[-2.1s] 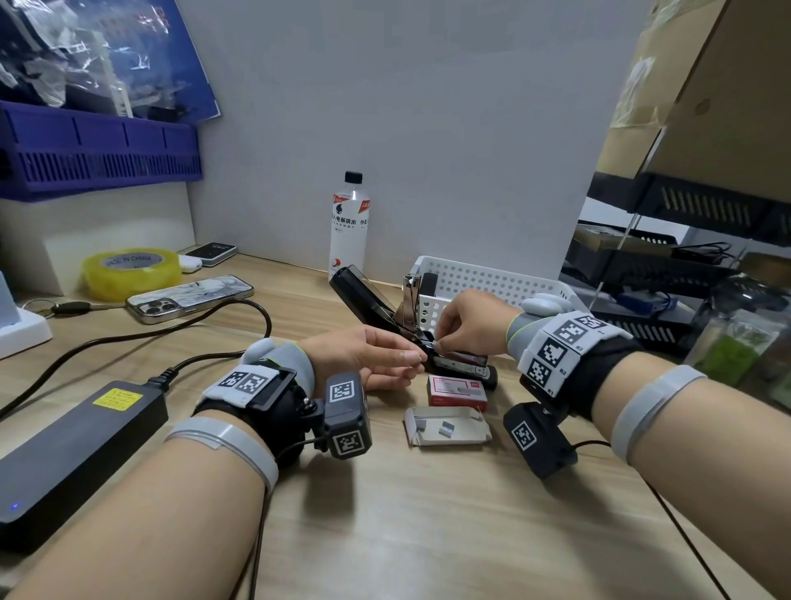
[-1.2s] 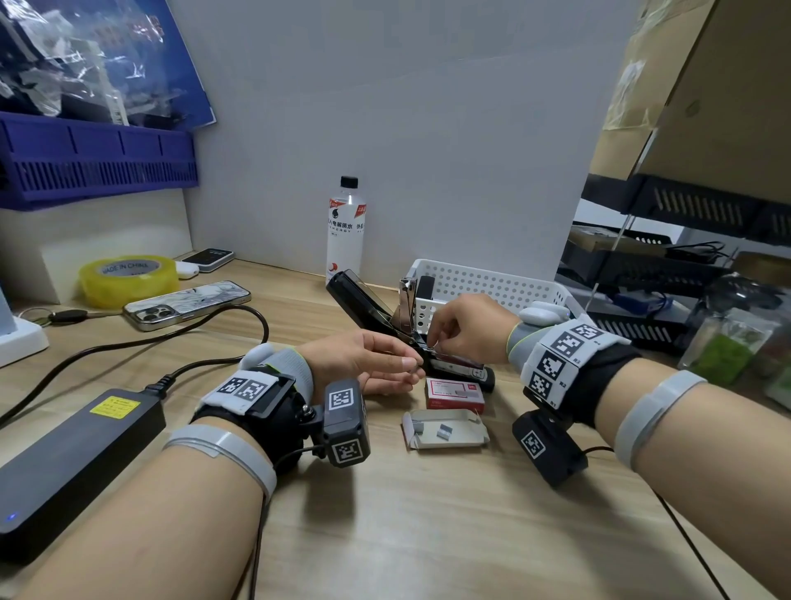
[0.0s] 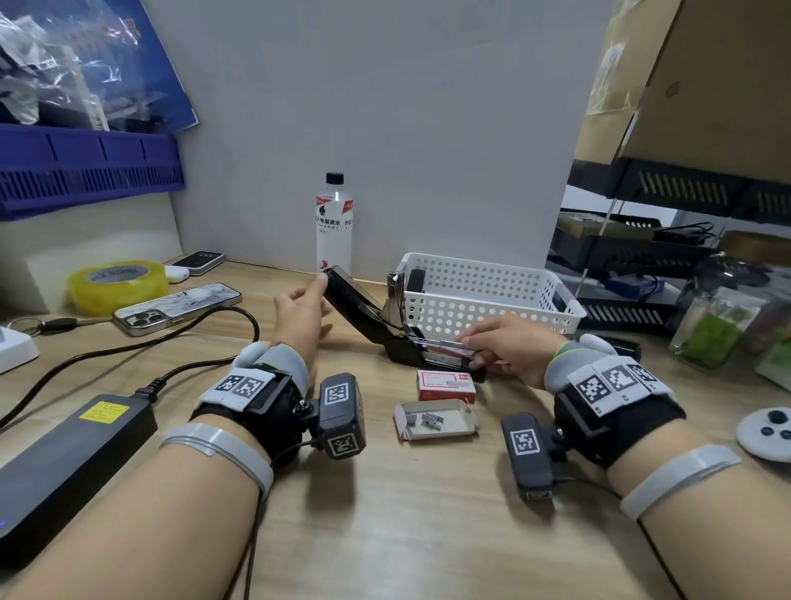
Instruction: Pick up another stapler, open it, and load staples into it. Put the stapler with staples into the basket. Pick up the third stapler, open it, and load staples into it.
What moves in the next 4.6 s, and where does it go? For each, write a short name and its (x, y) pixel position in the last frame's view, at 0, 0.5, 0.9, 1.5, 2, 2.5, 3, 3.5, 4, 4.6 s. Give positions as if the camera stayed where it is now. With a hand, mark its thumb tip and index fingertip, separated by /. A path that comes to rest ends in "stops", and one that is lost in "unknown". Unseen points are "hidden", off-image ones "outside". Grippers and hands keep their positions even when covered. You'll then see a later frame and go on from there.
black stapler: (405, 343) (436, 331) (445, 341) (437, 332) (436, 270) (457, 257) (438, 285) stops
black stapler: (622, 350) (622, 350) (622, 350) (622, 350) (622, 350) (622, 350) (622, 350) (622, 350) (578, 368) (445, 351)
left hand: (324, 276)/(322, 290) (439, 307)/(440, 279) (453, 330)/(456, 313) (414, 347)/(423, 328) (406, 255)/(416, 233) (405, 276)/(398, 265) (408, 289)/(406, 282) (407, 283)/(394, 306) (451, 372)/(469, 376) (412, 360)/(419, 344)
right hand: (466, 343)/(458, 346) (487, 297)/(469, 328) (480, 324)/(479, 334) (476, 311)/(468, 320) (430, 252)/(436, 280) (446, 246)/(453, 264) (429, 275)/(429, 286) (440, 272)/(455, 281) (581, 354)/(587, 336) (451, 328)/(403, 336)

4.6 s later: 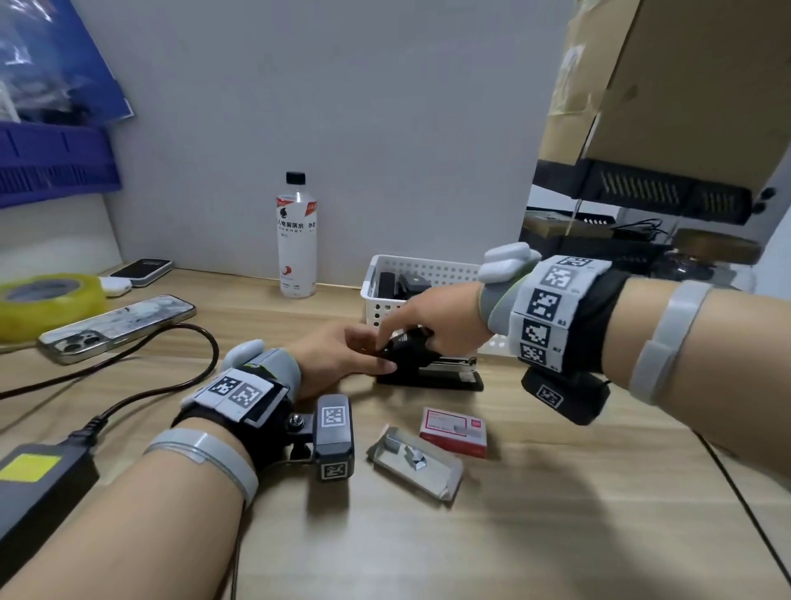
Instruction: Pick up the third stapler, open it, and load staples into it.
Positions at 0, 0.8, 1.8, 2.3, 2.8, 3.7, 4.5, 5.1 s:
black stapler: (424, 361) (428, 354) (405, 345) (412, 335) stops
silver staple strips: (414, 458) (414, 458) (414, 458) (414, 458) hidden hidden (399, 383) (399, 381)
left hand: (389, 372)/(395, 354) (390, 371)/(398, 347) (368, 335)/(362, 325) (393, 438)/(396, 432) (404, 446)/(394, 429) (438, 365)/(452, 368) (424, 371)/(436, 370) (424, 363)/(440, 366)
right hand: (430, 337)/(379, 348) (455, 346)/(430, 316) (486, 354)/(490, 352) (403, 458)/(415, 447) (418, 450)/(412, 444) (443, 349)/(435, 347) (432, 368)/(428, 363) (440, 366)/(431, 358)

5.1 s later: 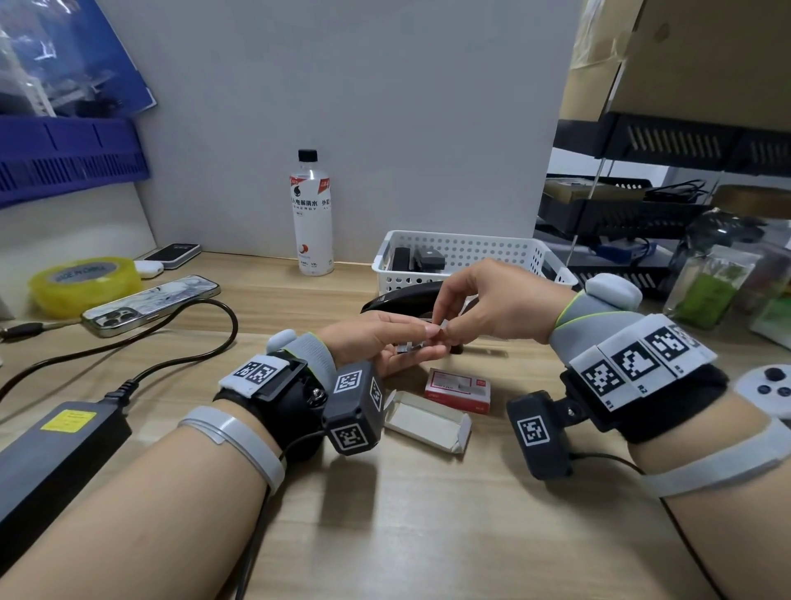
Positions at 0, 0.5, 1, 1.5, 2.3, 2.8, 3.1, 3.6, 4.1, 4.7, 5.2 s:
silver staple strips: (407, 349) (411, 344) (412, 339) (414, 344) (412, 345) (425, 343) (432, 341) (416, 340) (402, 344) (400, 343) (416, 348)
left hand: (432, 331)/(448, 334) (430, 334)/(449, 327) (420, 343)/(448, 321) (419, 323)/(450, 328) (414, 337)/(448, 329) (418, 358)/(450, 329) (430, 342)/(455, 326) (431, 325)/(456, 325) (430, 320)/(445, 327) (430, 326)/(444, 328) (399, 368)/(436, 336)
right hand: (446, 333)/(438, 326) (446, 320)/(445, 319) (489, 312)/(485, 306) (491, 333)/(490, 329) (496, 340)/(495, 334) (452, 341)/(443, 337) (439, 346)/(433, 333) (438, 346)/(441, 338) (446, 327)/(448, 321) (460, 324)/(456, 318) (483, 331)/(483, 328)

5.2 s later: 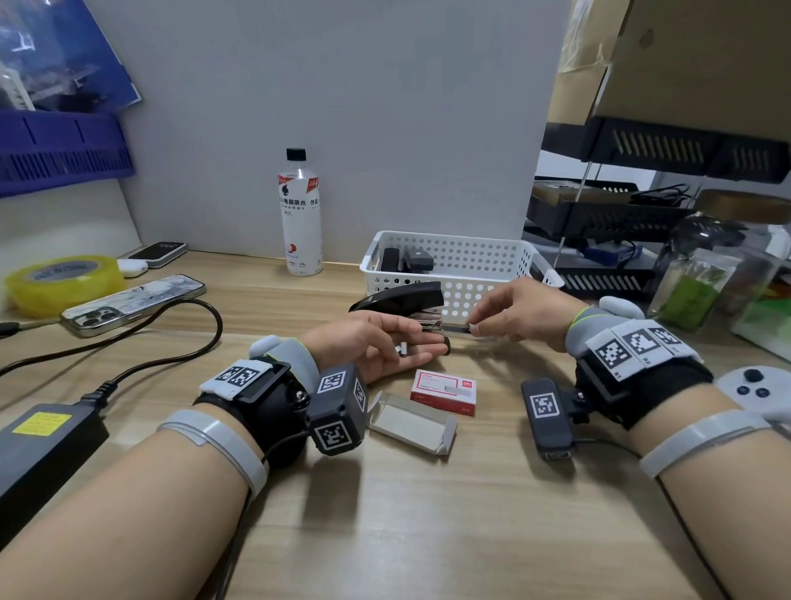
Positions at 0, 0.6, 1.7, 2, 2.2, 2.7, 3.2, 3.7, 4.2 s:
silver staple strips: (402, 349) (415, 338) (413, 323) (414, 325) (412, 324) (419, 323) (415, 326) (410, 330) (406, 333)
left hand: (385, 369)/(423, 336) (407, 345)/(435, 338) (414, 347)/(440, 333) (422, 340)/(443, 337) (422, 337)/(441, 337) (424, 332)/(450, 331) (405, 324)/(429, 332) (407, 337)/(429, 337) (402, 327)/(427, 333)
right hand: (471, 332)/(470, 329) (468, 334)/(468, 329) (424, 335)/(423, 332) (424, 324)/(426, 327) (425, 327)/(428, 324) (427, 326)/(434, 324) (465, 311)/(470, 311) (454, 332)/(460, 327) (459, 300)/(462, 309)

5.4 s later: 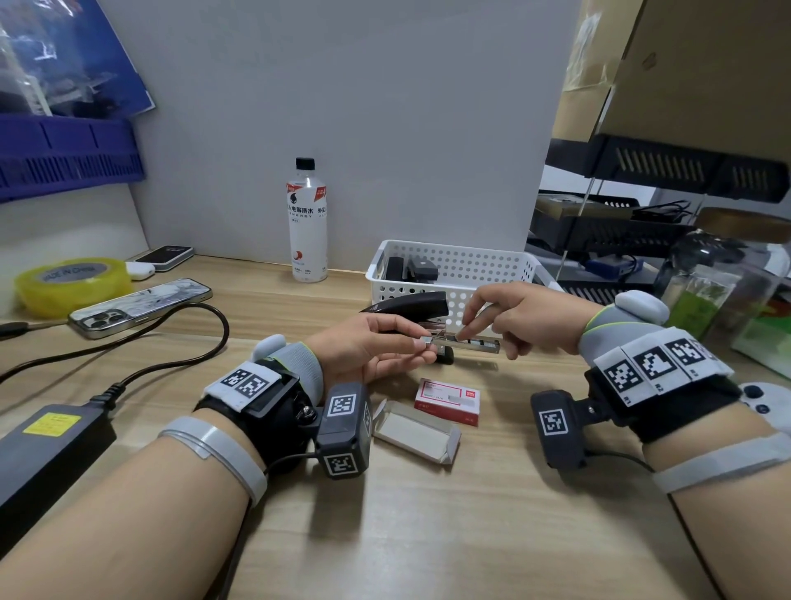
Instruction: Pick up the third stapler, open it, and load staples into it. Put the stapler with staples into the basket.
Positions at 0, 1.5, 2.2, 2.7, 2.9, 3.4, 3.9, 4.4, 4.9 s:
black stapler: (412, 312) (412, 312) (400, 327) (402, 326) (402, 324) (403, 323) (400, 326) (397, 338) (463, 231)
left hand: (418, 347)/(428, 336) (359, 271)/(348, 279) (390, 322)/(394, 299) (389, 323)/(391, 301) (385, 322)/(388, 300) (384, 321)/(387, 299) (385, 322)/(390, 298) (384, 305)/(386, 301) (363, 262)/(364, 276)
right hand: (510, 326)/(473, 326) (463, 324)/(466, 320) (454, 340)/(456, 336) (474, 316)/(475, 326) (503, 321)/(496, 332) (471, 331)/(459, 324) (460, 349)/(445, 318) (401, 330)/(409, 323) (458, 212)/(481, 219)

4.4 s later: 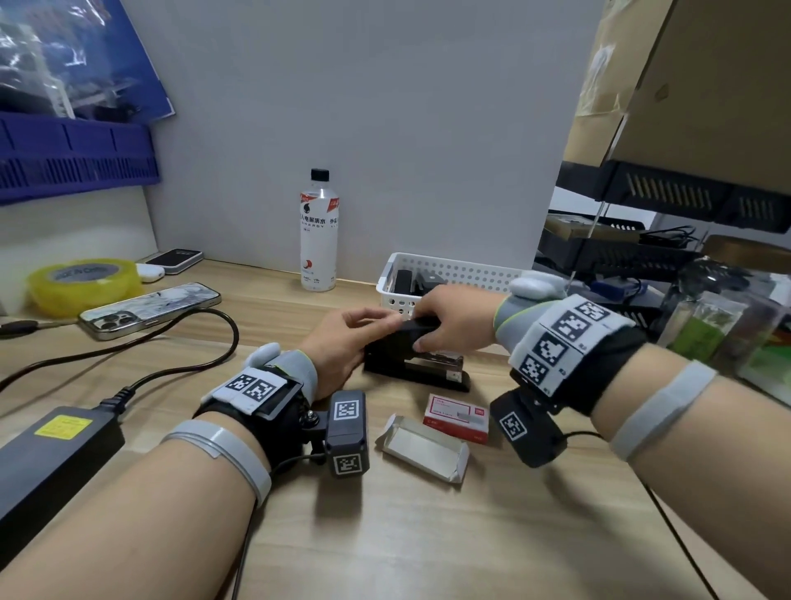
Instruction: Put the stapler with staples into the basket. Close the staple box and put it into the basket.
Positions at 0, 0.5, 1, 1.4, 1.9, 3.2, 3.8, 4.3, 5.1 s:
black stapler: (412, 354) (480, 252) (466, 283) stops
cardboard staple box tray: (424, 450) (424, 450) (424, 450) (424, 450) (424, 450) (408, 329) (423, 329) (402, 331) (390, 331)
red staple box sleeve: (456, 417) (456, 417) (456, 417) (456, 417) (456, 417) (456, 417) (456, 417) (456, 417) (438, 344)
left hand: (396, 320)/(398, 316) (376, 275)/(376, 289) (383, 286)/(383, 298) (382, 291)/(382, 302) (401, 328)/(398, 335) (388, 339)/(383, 320) (407, 340)/(412, 315) (420, 340)/(423, 318) (410, 341)/(409, 324)
right hand: (413, 345)/(420, 338) (471, 231)/(494, 238) (464, 270)/(476, 270) (451, 279)/(469, 281) (423, 428)/(415, 409) (440, 320)/(431, 318) (444, 322)/(424, 322) (436, 321)/(439, 323) (440, 351)/(429, 339)

